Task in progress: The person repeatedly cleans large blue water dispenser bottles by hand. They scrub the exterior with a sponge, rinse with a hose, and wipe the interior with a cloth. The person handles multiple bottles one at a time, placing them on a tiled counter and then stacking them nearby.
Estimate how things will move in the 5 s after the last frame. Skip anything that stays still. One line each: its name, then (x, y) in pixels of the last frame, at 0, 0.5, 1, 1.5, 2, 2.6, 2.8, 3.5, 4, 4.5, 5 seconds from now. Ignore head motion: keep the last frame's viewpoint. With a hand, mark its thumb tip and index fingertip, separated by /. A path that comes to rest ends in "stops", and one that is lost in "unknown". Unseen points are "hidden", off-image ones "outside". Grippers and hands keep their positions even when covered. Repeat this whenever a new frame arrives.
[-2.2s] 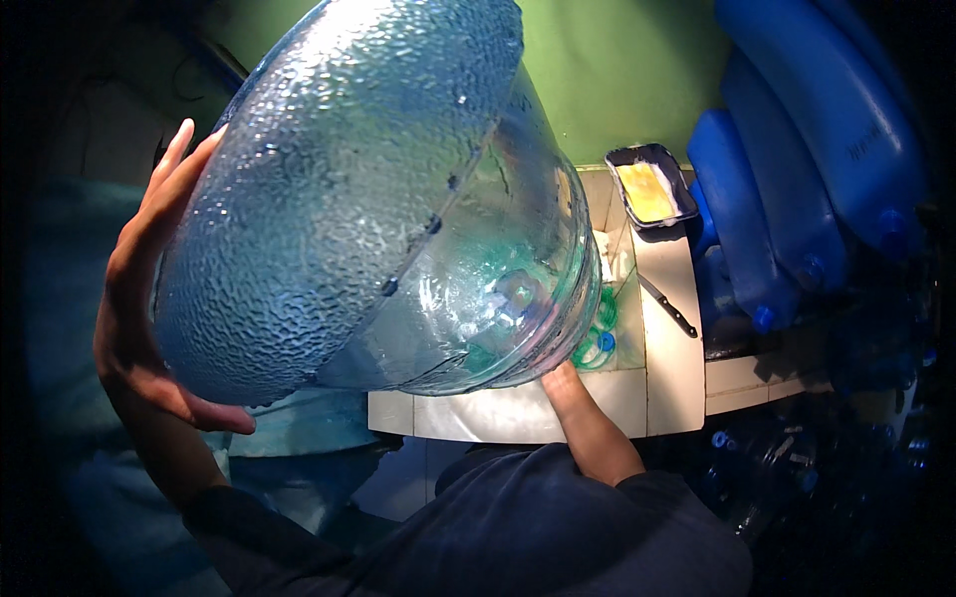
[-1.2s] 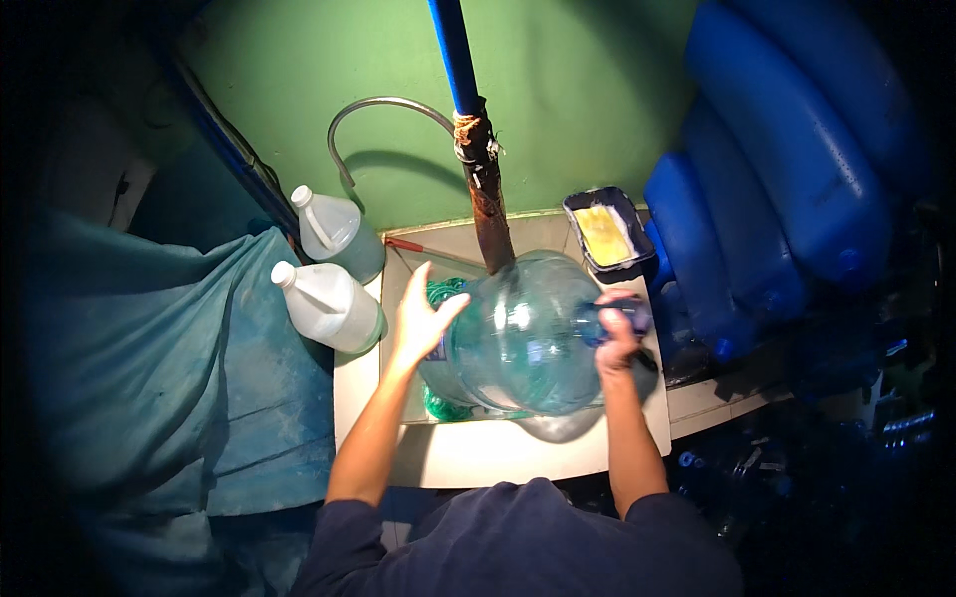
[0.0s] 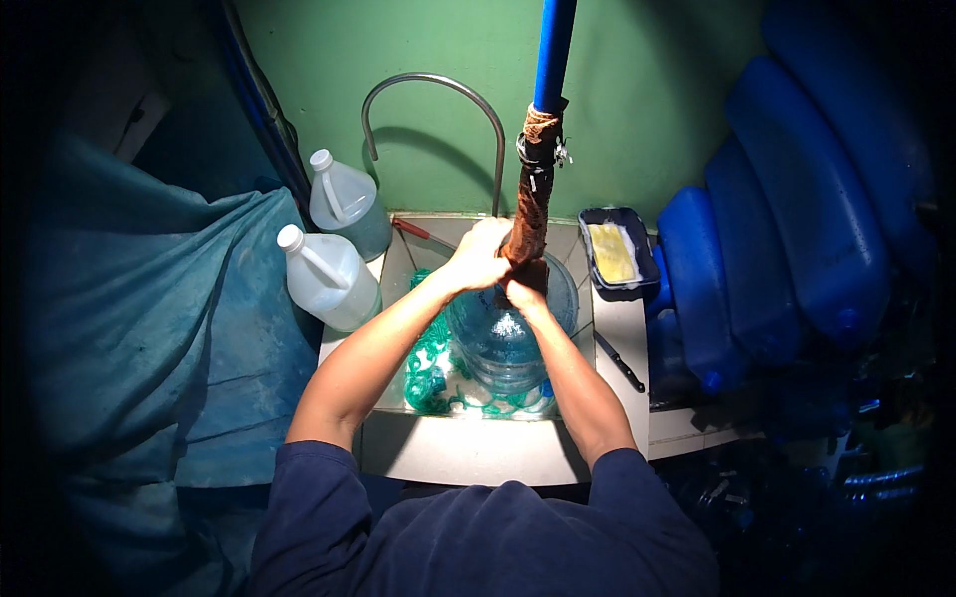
clear Wilkins water bottle: (508, 331) (501, 329) (480, 344) (481, 339) (488, 337) (496, 349) (493, 344) (537, 383) (546, 340) (400, 290) (373, 301)
hose with brown cloth sleeve: (530, 216) (538, 205) (534, 218) (527, 217) (536, 220) (534, 229) (483, 187) (527, 216) stops
left hand: (516, 255)/(522, 229) (552, 240)/(540, 242) (543, 260)/(537, 248) (529, 265)/(527, 245) (522, 266)/(521, 234) (519, 290)/(507, 279) (486, 206)/(487, 186) (425, 329)/(444, 295) (422, 364)/(445, 297) (235, 371)/(221, 197) (237, 469)/(197, 224)
right hand: (491, 271)/(503, 258) (495, 261)/(508, 238) (493, 284)/(504, 258) (497, 276)/(511, 261) (501, 273)/(504, 258) (518, 279)/(519, 271) (506, 307)/(524, 292) (760, 463)/(764, 434) (708, 411)/(703, 394) (519, 348)/(502, 338) (483, 339)/(461, 338)

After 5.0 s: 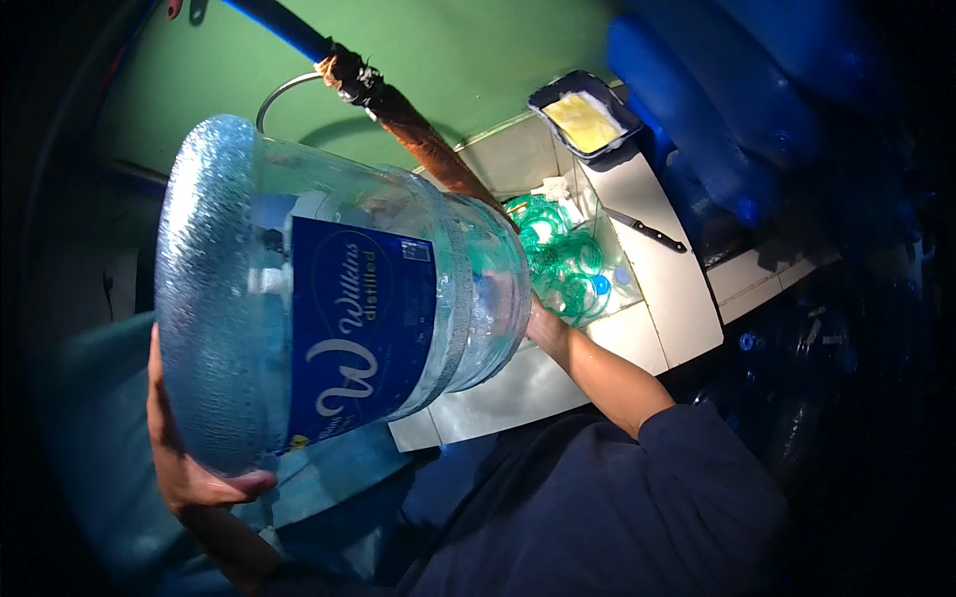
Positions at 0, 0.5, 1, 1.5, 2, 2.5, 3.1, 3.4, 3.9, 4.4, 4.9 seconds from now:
clear Wilkins water bottle: (341, 296) (357, 400) (356, 444) (340, 444) (343, 440) (345, 431) (345, 424) (355, 428) (368, 404) (379, 424) (356, 312)
small blue bottle cap: (600, 285) (600, 285) (600, 285) (575, 274) (545, 261) (509, 246) (510, 248) (504, 246) (501, 246) hidden hidden
left hand: (253, 486)/(162, 331) (372, 522)/(265, 431) (369, 514)/(258, 449) (361, 539)/(263, 480) (364, 530)/(265, 470) (370, 517)/(270, 448) (382, 504)/(271, 439) (384, 509)/(278, 446) (388, 491)/(294, 431) (411, 499)/(315, 441) (335, 492)/(276, 463)
right hand: (493, 269)/(472, 279) (430, 332)/(422, 356) (422, 357)/(422, 376) (603, 305)/(597, 298) (579, 287)/(576, 283) (507, 236)/(499, 243) (510, 250)/(501, 251) (509, 241)/(506, 248) (507, 240)/(504, 241) (444, 335)/(433, 356) (514, 241)/(477, 255)

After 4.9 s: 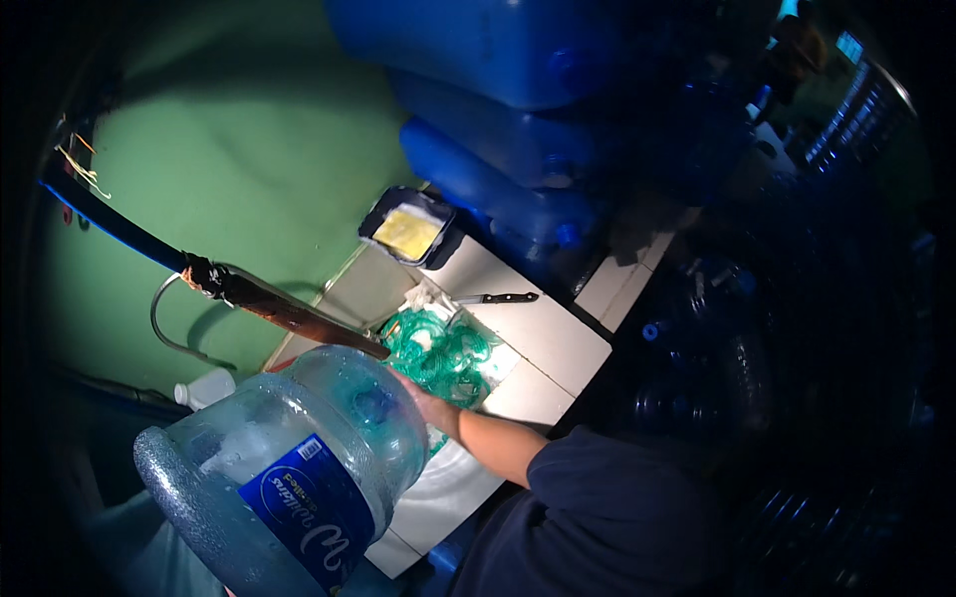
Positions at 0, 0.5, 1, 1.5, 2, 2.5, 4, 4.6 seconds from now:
clear Wilkins water bottle: (291, 470) (392, 382) (705, 252) (700, 164) (681, 208) stops
blue round water bottle: (714, 306) (714, 306) (714, 306) (714, 306) (714, 306) (711, 299) (327, 428) (397, 405)
light blue cap with center hole: hidden (747, 281) (747, 281) (747, 281) (747, 281) (740, 285) (299, 438) (387, 410)
black-handled knife: (499, 298) (499, 298) (499, 298) (499, 298) (499, 298) (499, 298) (499, 298) (453, 346)
left hand: outside (382, 540)/(321, 509) (615, 396)/(594, 345) (578, 406)/(567, 352) (571, 409)/(564, 355) (571, 406)/(563, 353) (353, 430)/(320, 398) (383, 375)/(383, 389)
right hand: (393, 360)/(369, 385) (588, 282)/(570, 280) (880, 193)/(870, 192) (732, 102)/(746, 95) (716, 121)/(735, 108) (723, 295)/(738, 279) (349, 456)/(316, 382) (469, 351)/(449, 338)

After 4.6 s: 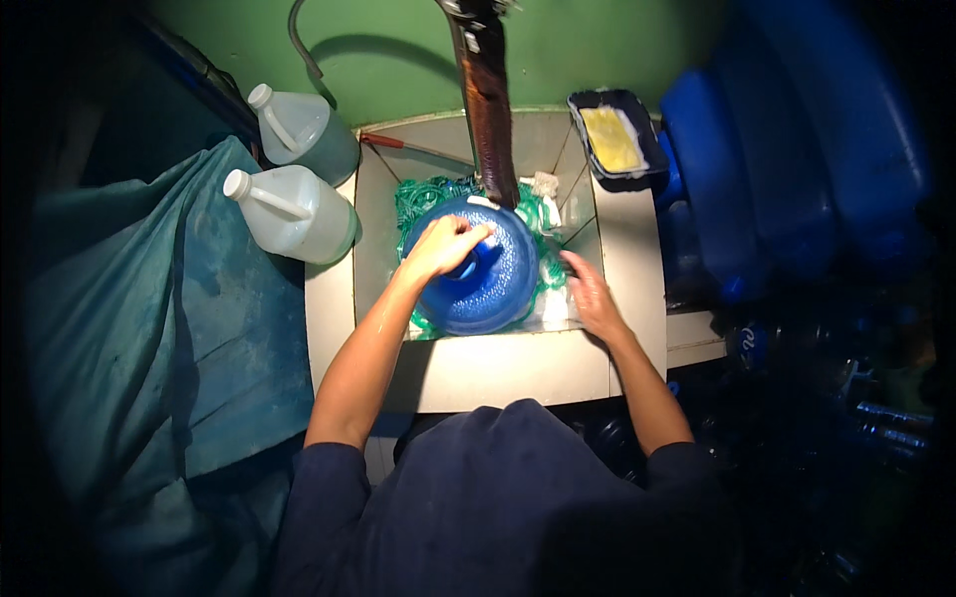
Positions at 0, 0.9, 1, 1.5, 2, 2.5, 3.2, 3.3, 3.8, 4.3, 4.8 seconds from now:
blue round water bottle: (471, 269) (486, 262) (485, 262) (477, 258) (468, 259) (462, 261) (488, 243) (485, 240) (485, 246) (471, 260) (436, 235)
light blue cap with center hole: (465, 269) (460, 256) (459, 255) (470, 244) (478, 231) (468, 240) (496, 220) (491, 216) (503, 239) (515, 262) (467, 229)
black-handled knife: (568, 267) (515, 300) (526, 295) (638, 257) stops
yellow sponge: (611, 139) (611, 139) (611, 139) (611, 139) (611, 139) (611, 139) (614, 137) (619, 142) (522, 238) (547, 218) hidden
left hand: (485, 233)/(467, 241) (474, 212)/(460, 230) (471, 212)/(458, 229) (468, 205)/(465, 219) (437, 201)/(441, 208) (438, 210)/(400, 176) (523, 237)/(504, 212) (521, 224)/(495, 207) (544, 249)/(529, 212) (530, 292)/(527, 253) (505, 249)/(480, 215)
right hand: (574, 282)/(568, 255) (535, 311)/(515, 293) (548, 306)/(530, 288) (574, 272)/(578, 240) (467, 261)/(487, 216) (509, 209)/(536, 173) (611, 170)/(614, 133) (611, 168)/(623, 136) (525, 255)/(518, 229) (525, 212)/(524, 208) (544, 236)/(524, 241)

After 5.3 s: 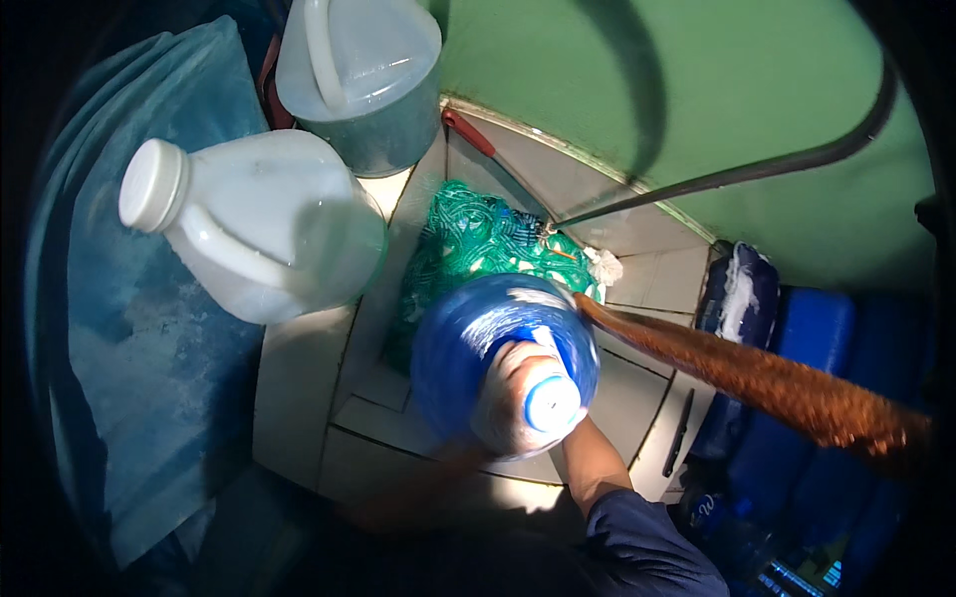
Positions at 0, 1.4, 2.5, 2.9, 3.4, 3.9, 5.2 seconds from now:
blue round water bottle: (503, 366) outside (549, 393) (535, 371) (504, 369) (529, 361) (541, 387)
hose with brown cloth sleeve: (747, 373) (747, 373) (747, 373) (747, 373) (690, 398) (686, 466) (725, 383)
light blue cap with center hole: (553, 403) hidden (556, 369) (567, 338) (578, 408) (584, 463) (584, 463)
yellow sponge: hidden (583, 414) (681, 351) (739, 313) stops
left hand: (585, 408)/(581, 347) outside (570, 387)/(563, 353) (575, 355)/(557, 314) (592, 351)/(591, 316) (470, 320)/(462, 293) (582, 387)/(573, 341)
right hand: (550, 327)/(521, 325) (625, 393)/(609, 373) (688, 343)/(701, 333) (583, 327)/(591, 300) (560, 323)/(562, 339) (550, 447)/(554, 427) (557, 393)/(577, 370)

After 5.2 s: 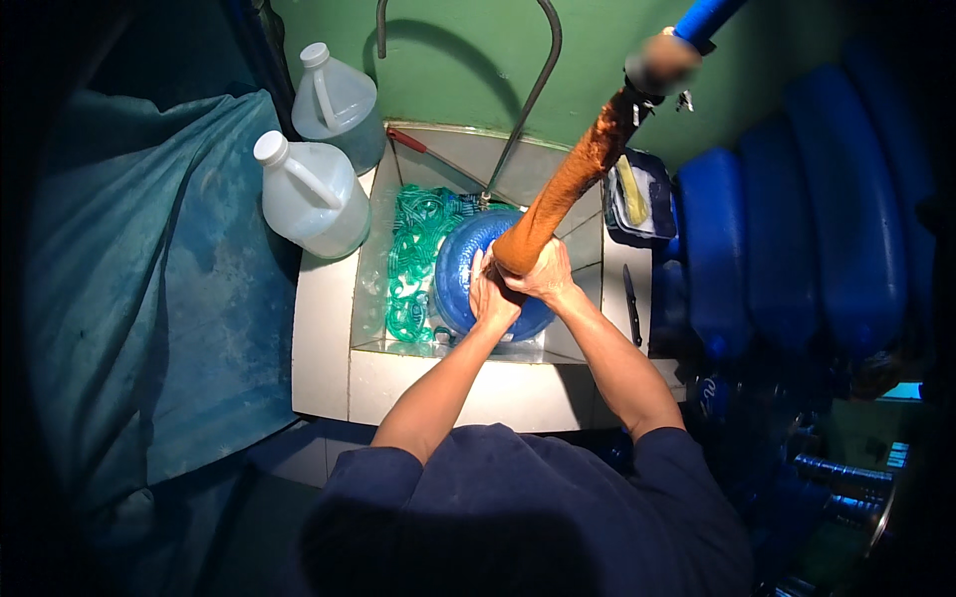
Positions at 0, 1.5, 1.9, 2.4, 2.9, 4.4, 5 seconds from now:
blue round water bottle: (493, 278) (505, 273) (490, 283) (518, 269) (506, 291) (507, 285) (516, 286)
hose with brown cloth sleeve: (565, 187) (541, 158) (534, 152) (579, 138) (584, 160) (582, 161) (531, 70)
left hand: (527, 277)/(509, 248) (515, 214)/(516, 203) (504, 215)/(508, 199) (536, 170)/(528, 118) (548, 183)/(522, 132) (556, 210)/(539, 194) (478, 91)/(455, 66)
right hand: (499, 269)/(508, 250) (483, 226)/(496, 212) (456, 235)/(462, 220) (519, 175)/(542, 166) (519, 196)/(532, 187) (535, 199)/(528, 195) (535, 224)/(554, 211)

